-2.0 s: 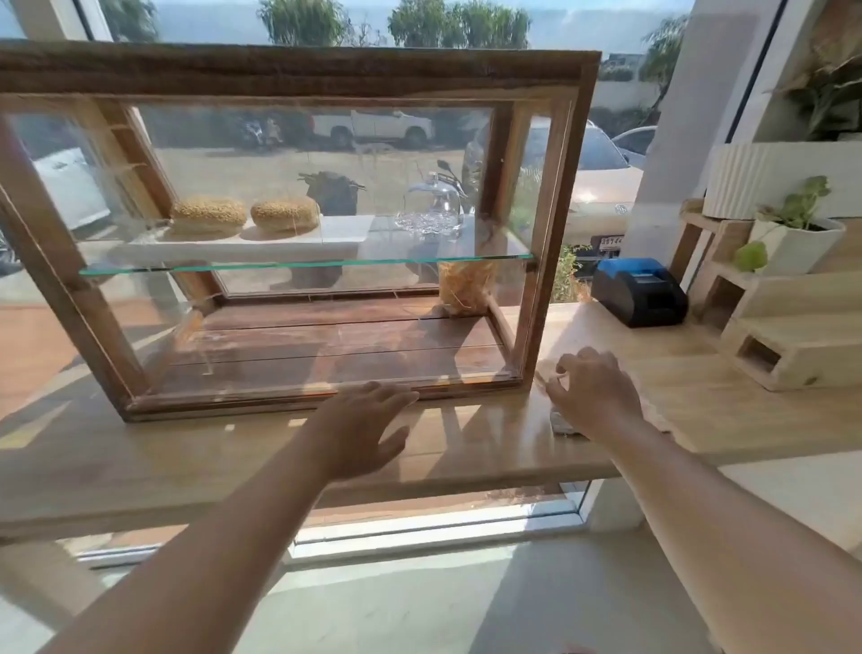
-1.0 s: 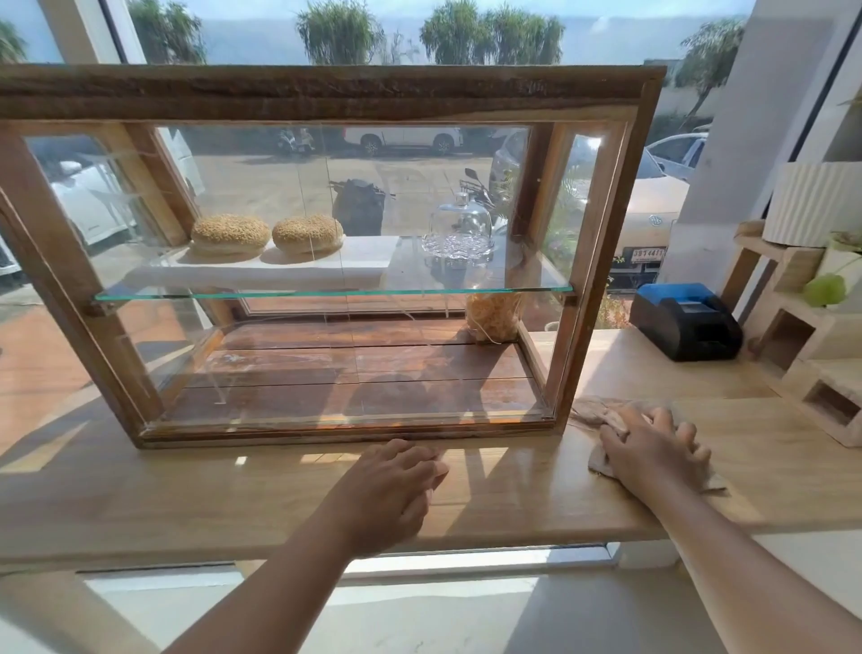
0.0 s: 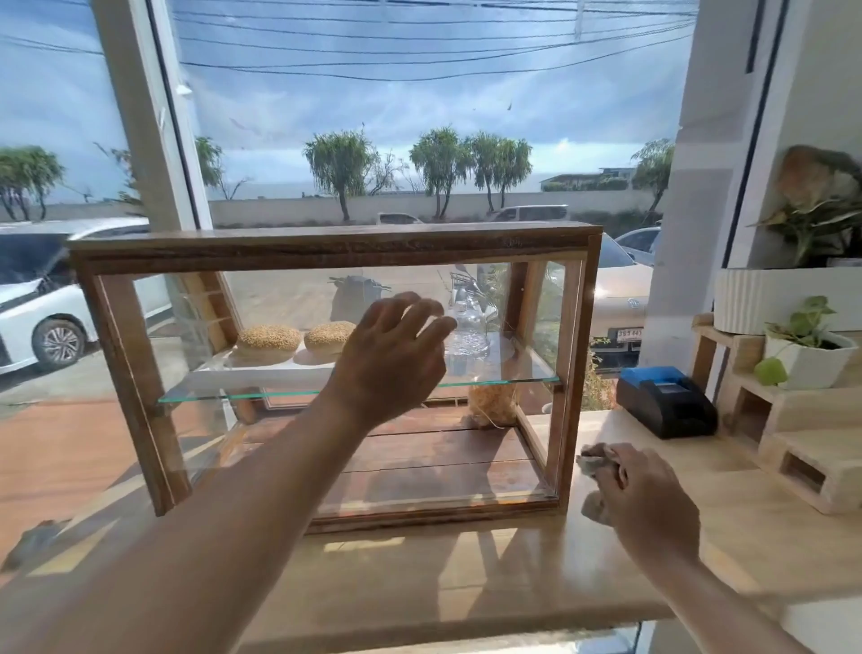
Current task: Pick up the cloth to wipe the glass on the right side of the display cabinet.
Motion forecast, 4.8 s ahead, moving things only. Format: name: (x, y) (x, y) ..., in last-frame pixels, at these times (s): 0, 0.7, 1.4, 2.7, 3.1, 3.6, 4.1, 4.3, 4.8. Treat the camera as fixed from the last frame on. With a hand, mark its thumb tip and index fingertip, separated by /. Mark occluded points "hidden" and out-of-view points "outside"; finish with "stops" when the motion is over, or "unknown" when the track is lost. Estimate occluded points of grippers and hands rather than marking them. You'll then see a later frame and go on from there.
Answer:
beige cloth: (602, 479) (526, 264) (530, 296) (512, 316) (507, 334) (491, 337) (501, 322) (521, 292) (504, 294)
left hand: (434, 345)/(441, 324) (389, 271)/(374, 230) (392, 267)/(368, 233) stops
right hand: (605, 469)/(612, 459) (495, 289)/(508, 267) (524, 290)/(537, 280) (507, 328)/(514, 311) (502, 348)/(506, 331) (488, 352)/(490, 334) (505, 343)/(493, 316) (523, 309)/(518, 277) (509, 310)/(493, 286)

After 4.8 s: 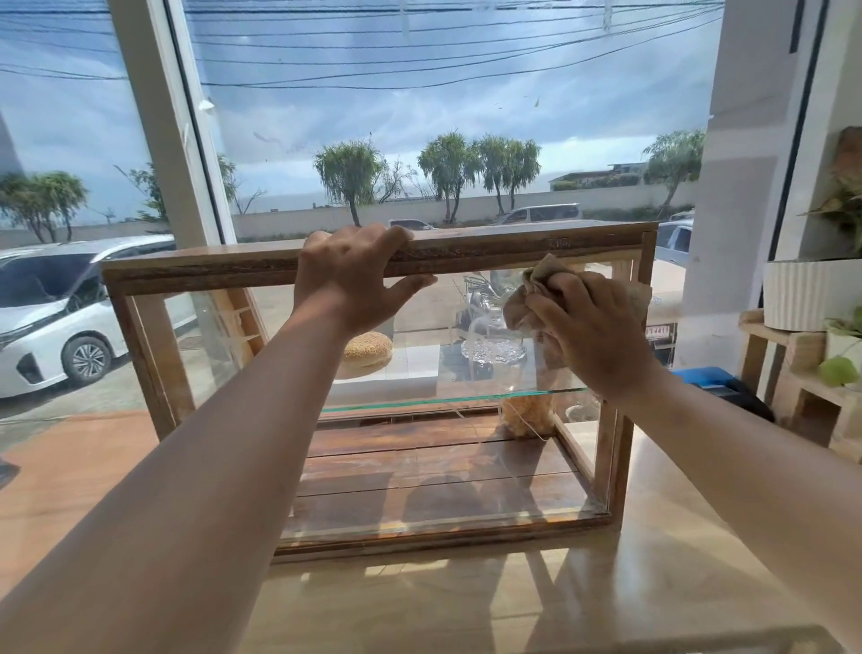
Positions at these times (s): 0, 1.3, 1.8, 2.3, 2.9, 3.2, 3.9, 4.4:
beige cloth: (552, 299) (553, 334) (516, 330) (509, 326) (530, 321) (484, 307) (595, 341) (480, 305)
left hand: (430, 275)/(405, 245) (430, 275)/(404, 245) (411, 276)/(391, 238) (408, 276)/(388, 238) (411, 274)/(391, 238) (410, 274)/(387, 240) (412, 275)/(389, 240) (386, 288)/(379, 234)
right hand: (554, 316)/(538, 291) (563, 345)/(534, 335) (532, 345)/(501, 333) (520, 336)/(491, 323) (543, 336)/(517, 310) (507, 312)/(463, 308) (587, 352)/(598, 319) (478, 316)/(474, 288)

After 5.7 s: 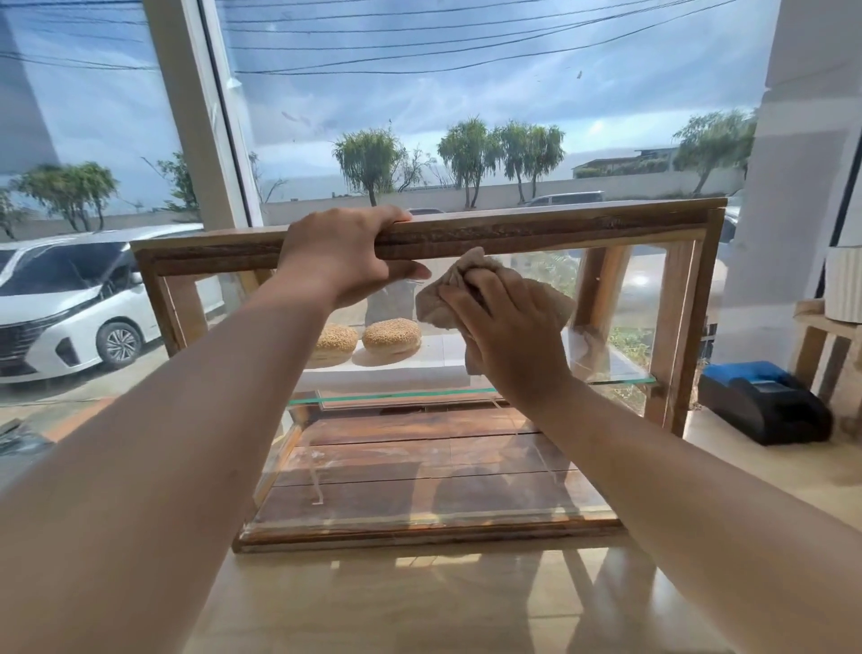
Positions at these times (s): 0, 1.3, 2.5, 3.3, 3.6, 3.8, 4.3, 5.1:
beige cloth: (469, 297) (481, 362) (647, 313) (519, 335) (659, 306) (648, 336) (480, 363) (631, 399)
right hand: (471, 307)/(454, 281) (484, 372)/(465, 370) (632, 310)/(663, 290) (533, 341)/(504, 339) (647, 317)/(661, 291) (632, 336)/(663, 319) (473, 376)/(472, 352) (623, 392)/(647, 379)

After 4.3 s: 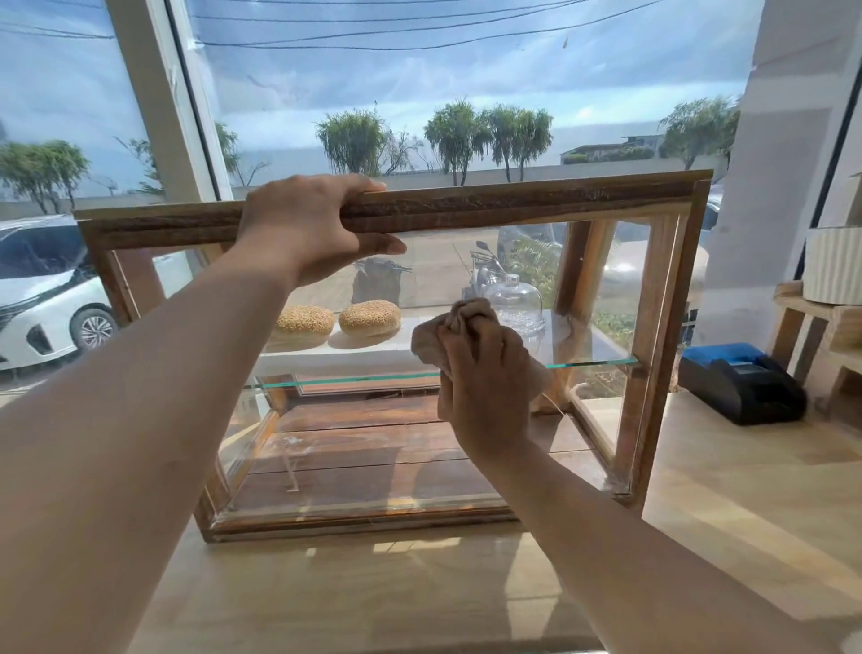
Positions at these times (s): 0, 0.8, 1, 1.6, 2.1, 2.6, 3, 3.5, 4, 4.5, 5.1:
beige cloth: (458, 344) (611, 380) (573, 374) (472, 406) (620, 390) (483, 405) (466, 443) (612, 425) (515, 466) (481, 492) (600, 505)
right hand: (451, 357)/(450, 332) (603, 373)/(628, 359) (565, 372)/(586, 366) (484, 419)/(461, 415) (604, 401)/(628, 377) (471, 410)/(488, 397) (479, 456)/(456, 456) (608, 439)/(611, 417) (512, 455)/(530, 448) (473, 515)/(473, 508) (589, 509)/(594, 491)

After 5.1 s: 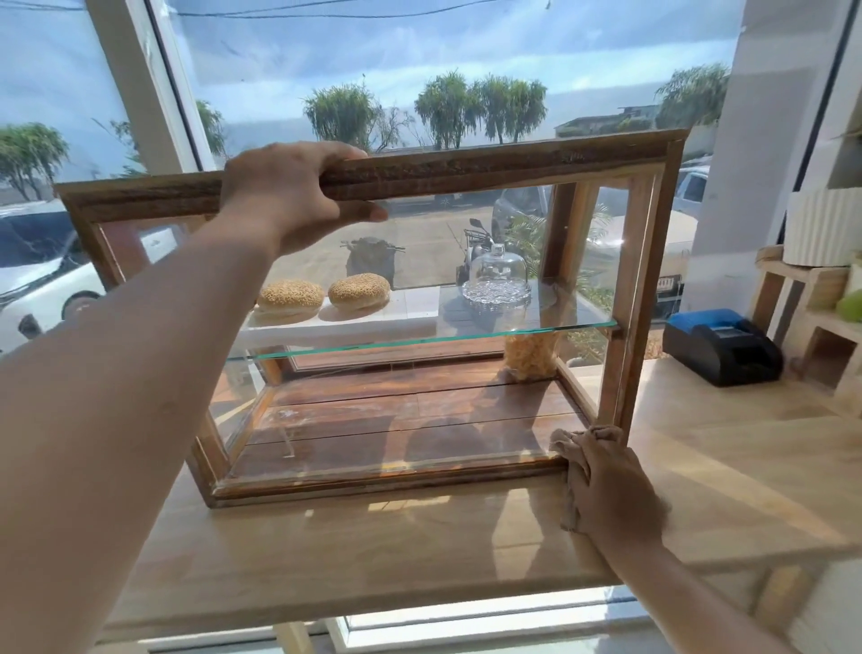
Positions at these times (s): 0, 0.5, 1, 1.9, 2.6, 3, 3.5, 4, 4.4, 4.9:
beige cloth: (582, 461) (497, 478) (503, 477) (598, 461) (612, 226) (556, 361) (503, 340) (456, 249) (462, 441) (404, 357)
right hand: (571, 465)/(576, 449) (484, 493)/(491, 479) (486, 495)/(498, 486) (593, 484)/(593, 453) (611, 217)/(622, 194) (552, 372)/(557, 352) (500, 352)/(498, 327) (459, 250)/(464, 228) (461, 464)/(459, 433) (408, 374)/(405, 339)

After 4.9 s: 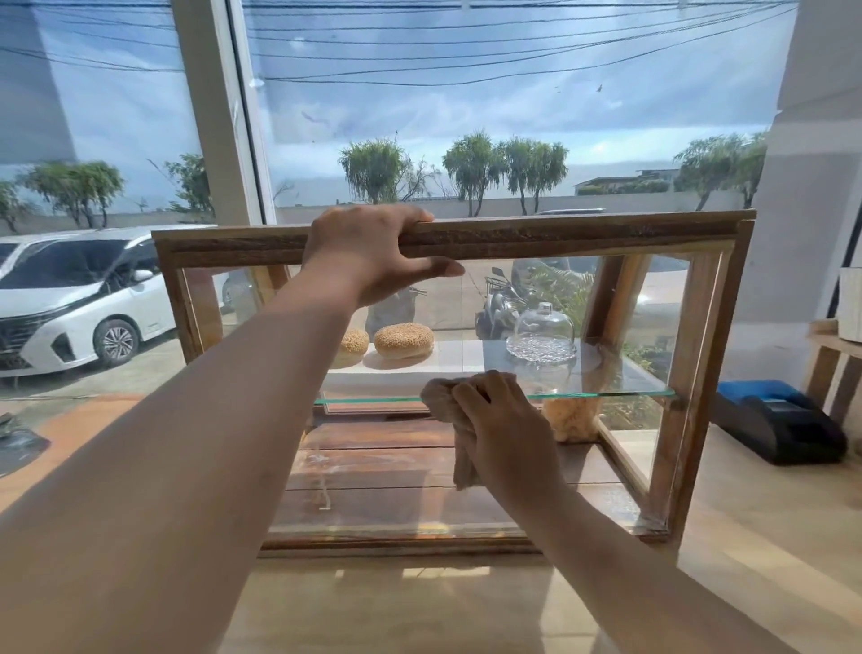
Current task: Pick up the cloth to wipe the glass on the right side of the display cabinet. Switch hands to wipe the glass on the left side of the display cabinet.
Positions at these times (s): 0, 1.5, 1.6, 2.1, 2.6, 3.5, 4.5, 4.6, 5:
beige cloth: (458, 415) (478, 393) (473, 442) (469, 606) (489, 594) (386, 321) (385, 295) (384, 329) (365, 282)
left hand: (469, 259)/(434, 220) (370, 393)/(342, 331) (382, 452)/(358, 397) (419, 580)/(398, 528) (509, 644)/(490, 559) (396, 341)/(384, 312) (399, 314)/(391, 291) (394, 353)/(393, 325) (344, 298)/(354, 270)
right hand: (458, 432)/(460, 396) (480, 386)/(475, 356) (467, 436)/(460, 406) (432, 549)/(429, 508) (487, 273)/(501, 284) (427, 251)/(463, 232) (443, 264)/(456, 214) stops

